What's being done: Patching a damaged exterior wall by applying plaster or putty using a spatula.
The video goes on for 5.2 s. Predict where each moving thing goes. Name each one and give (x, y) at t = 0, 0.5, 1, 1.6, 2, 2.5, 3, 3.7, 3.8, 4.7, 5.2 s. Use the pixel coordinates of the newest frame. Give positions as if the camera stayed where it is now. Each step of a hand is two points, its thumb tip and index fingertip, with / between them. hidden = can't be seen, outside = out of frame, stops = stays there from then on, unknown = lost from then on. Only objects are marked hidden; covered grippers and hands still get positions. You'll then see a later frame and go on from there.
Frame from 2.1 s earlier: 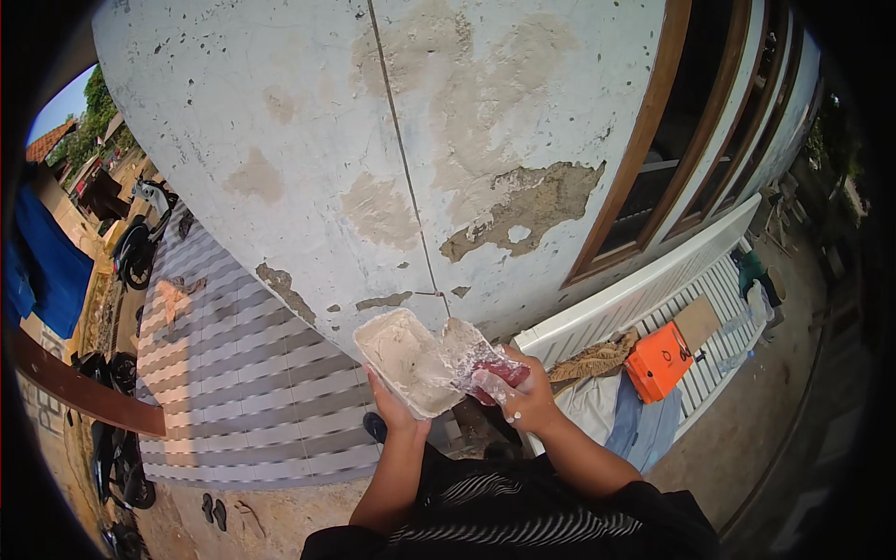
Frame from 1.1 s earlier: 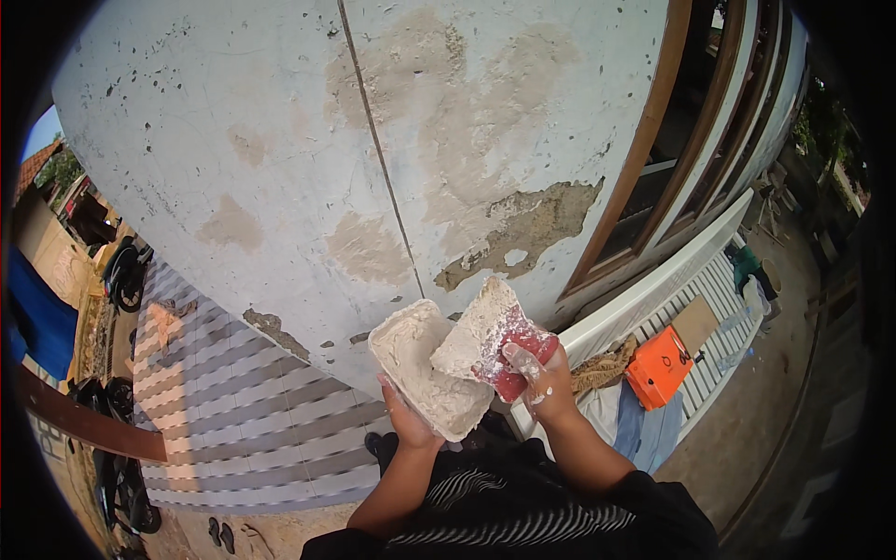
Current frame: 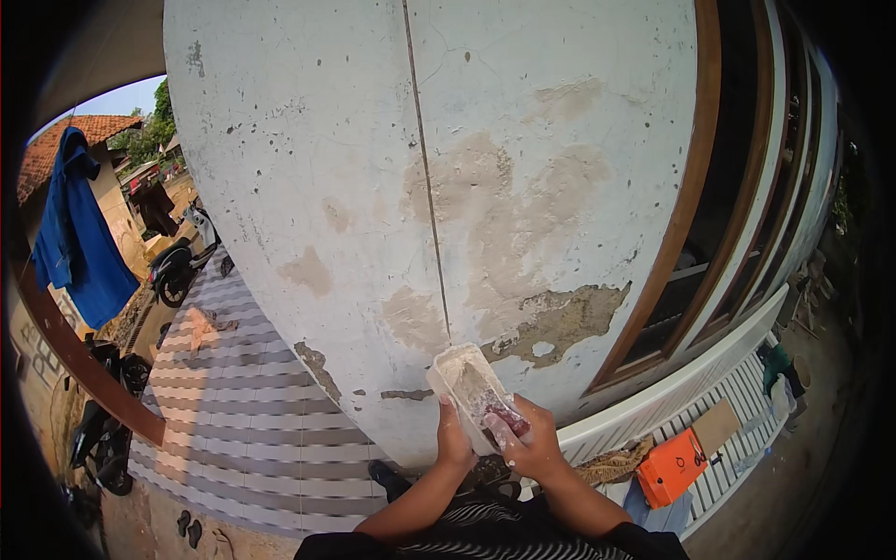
white plastic tub of putty: (466, 386) (451, 395) (383, 401) (356, 411) (353, 411) (359, 411) (366, 411) hidden hidden (346, 414) (353, 405)
red putty spatula: (489, 402) (540, 367) (415, 204) (243, 131) (277, 194) (256, 117) (303, 200) (309, 85) (310, 103) (330, 53) (267, 88)
left hand: (438, 395)/(467, 377) (404, 392)/(437, 367) (339, 404)/(365, 371) (312, 419)/(331, 384) (309, 419)/(329, 384) unknown
right hand: (494, 420)/(496, 411) (552, 375)/(549, 360) (430, 236)/(425, 211) (253, 165)/(249, 162) (295, 235)/(285, 227) (267, 160)/(267, 149) (312, 247)/(305, 232) (314, 122)/(310, 114) (317, 148)/(314, 140) (340, 79)/(330, 65) (275, 95)/(282, 93)

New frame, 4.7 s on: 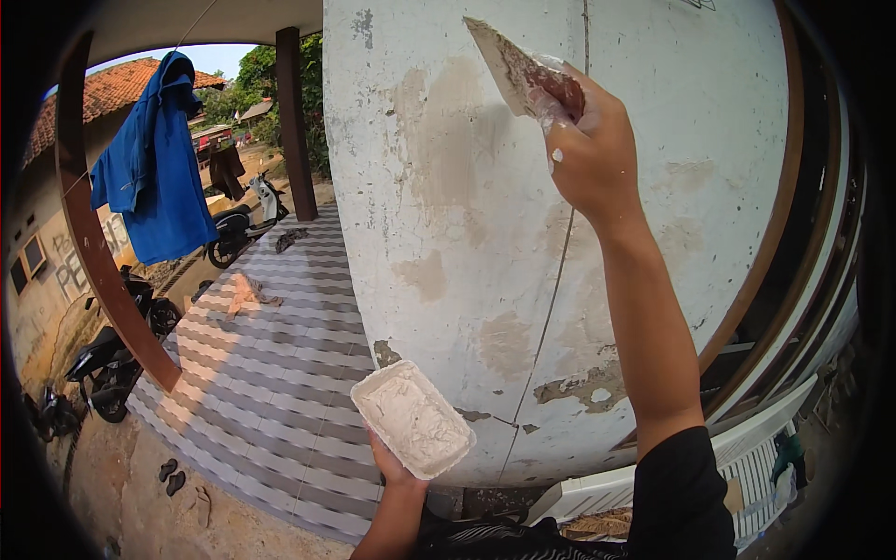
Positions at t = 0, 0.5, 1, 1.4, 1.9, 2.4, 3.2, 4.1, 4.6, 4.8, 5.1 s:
white plastic tub of putty: (413, 419) (421, 412) (416, 422) (425, 432) (436, 445) (450, 414) (461, 411) (454, 418) (448, 427) (433, 430) (411, 435)
red putty spatula: (525, 77) (437, 84) (404, 236) (496, 375) (586, 286) (687, 86) (701, 152) (737, 219) (721, 139) (576, 32) (477, 38)
right hand: (531, 105)/(521, 87) (445, 94)/(450, 95) (424, 279)/(417, 271) (510, 400)/(502, 395) (615, 279)/(602, 266) (690, 121)/(686, 106) (707, 175)/(702, 157) (751, 223)/(756, 230) (742, 155)/(737, 135) (605, 62)/(601, 49) (479, 60)/(481, 53)

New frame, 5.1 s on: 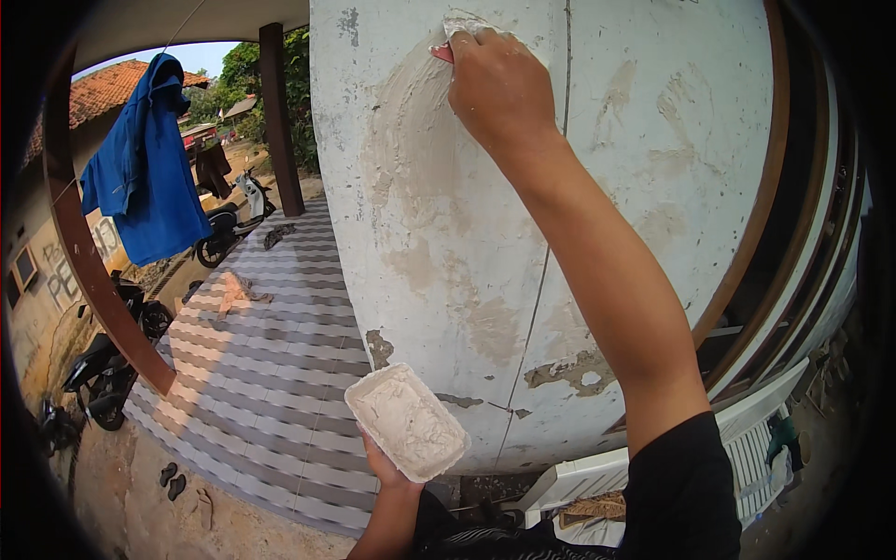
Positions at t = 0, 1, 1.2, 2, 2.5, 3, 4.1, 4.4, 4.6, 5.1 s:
white plastic tub of putty: (407, 421) (395, 421) (399, 420) (414, 418) (387, 425) (409, 421) (547, 415) (536, 408) (518, 405) (508, 394)
red putty spatula: (462, 36) (405, 177) (416, 105) (445, 98) (440, 313) (490, 327) (620, 418) (610, 409) (601, 417) (581, 423)
right hand: (464, 58)/(465, 51) (395, 212)/(399, 208) (397, 153)/(405, 145) (429, 131)/(432, 127) (435, 343)/(432, 333) (483, 362)/(478, 351) (638, 405)/(635, 395) (628, 394)/(629, 386) (611, 396)/(613, 391) (587, 401)/(584, 397)

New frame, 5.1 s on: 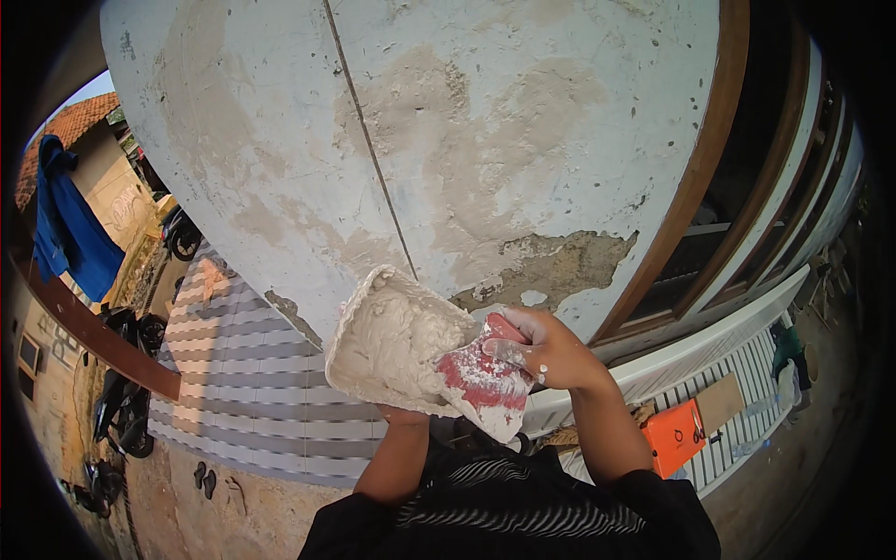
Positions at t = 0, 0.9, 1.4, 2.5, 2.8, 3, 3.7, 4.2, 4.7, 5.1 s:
white plastic tub of putty: (398, 343) (422, 332) (389, 346) (380, 393) (378, 404) (380, 404) (385, 402) (377, 407) (385, 407) (387, 403)
red putty spatula: (483, 378) (472, 387) (546, 332) (509, 281) (495, 275) (518, 288) (469, 287) (498, 268) (536, 271) (469, 305)
left hand: (344, 391)/(375, 329) (396, 382)/(406, 320) (346, 374)/(364, 329) unknown
right hand: (488, 349)/(488, 342) (476, 352)/(459, 348) (559, 327)/(552, 307) (499, 293)/(506, 282) (493, 291)/(498, 279) (519, 306)/(519, 290) (455, 315)/(473, 297) (473, 298)/(493, 284) (503, 302)/(521, 287) (460, 335)/(470, 318)

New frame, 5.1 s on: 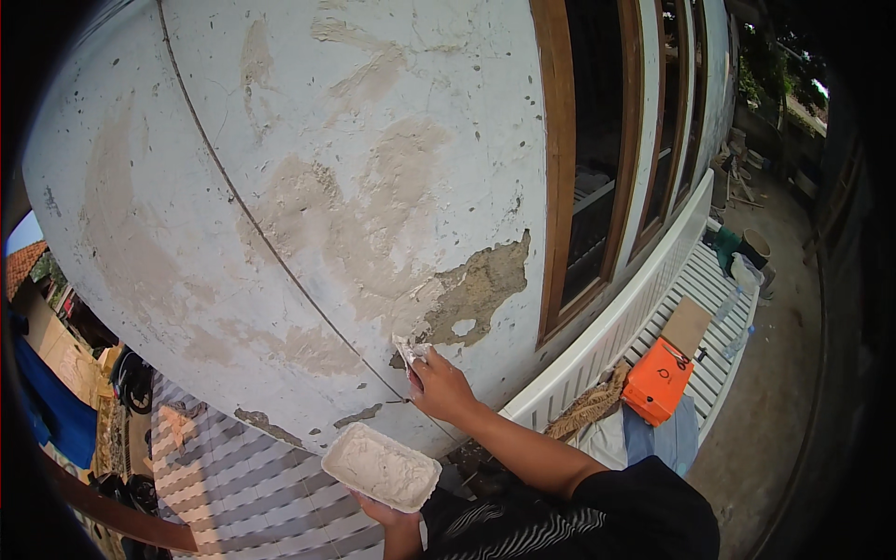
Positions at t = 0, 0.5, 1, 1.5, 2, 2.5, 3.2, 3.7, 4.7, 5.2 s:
red putty spatula: (410, 356) (427, 314) (438, 303) (445, 311) (446, 307) (445, 329) (453, 308) (456, 297) (446, 321) (448, 331)
right hand: (415, 384)/(416, 366) (418, 351)/(428, 331) (431, 342)/(436, 320) (439, 347)/(442, 327) (438, 343)/(443, 327) (454, 338)/(451, 329) (458, 308)/(459, 304) (455, 323)/(458, 307) (452, 343)/(450, 330) (453, 359)/(452, 340)

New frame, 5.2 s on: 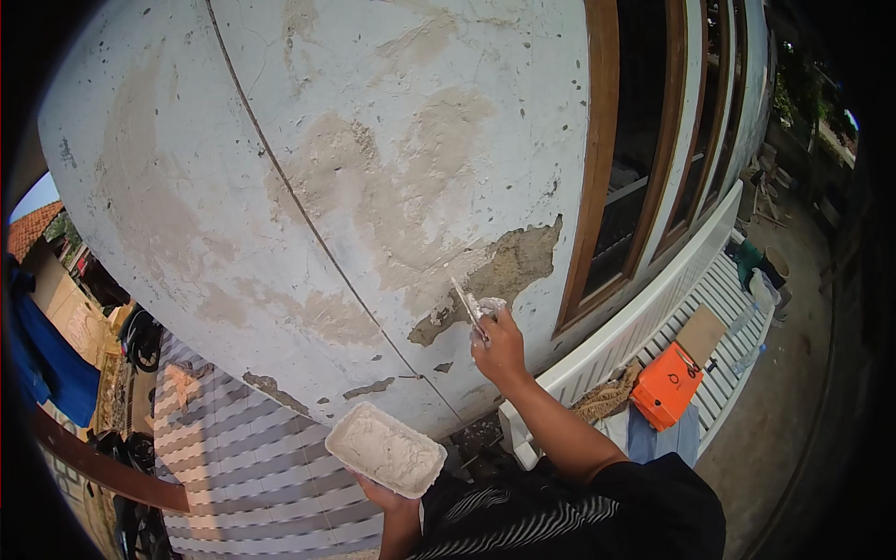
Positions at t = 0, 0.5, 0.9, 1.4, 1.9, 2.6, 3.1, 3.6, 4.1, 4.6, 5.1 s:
white plastic tub of putty: (385, 449) (386, 451) (383, 438) (378, 422) (385, 408) (387, 380) (396, 363) (391, 370) stops
red putty spatula: (472, 309) (430, 337) (483, 275) (479, 373) (461, 371) (459, 385) (458, 384) (451, 389) (448, 392) stops
right hand: (474, 339)/(474, 318) (441, 365)/(439, 351) (474, 308)/(479, 292) (483, 386)/(481, 374) (476, 376)/(472, 364) (470, 360)/(460, 347) (461, 359)/(452, 361) (452, 362)/(439, 363) (450, 370)/(436, 375) (446, 383)/(432, 390) (446, 375)/(430, 377)

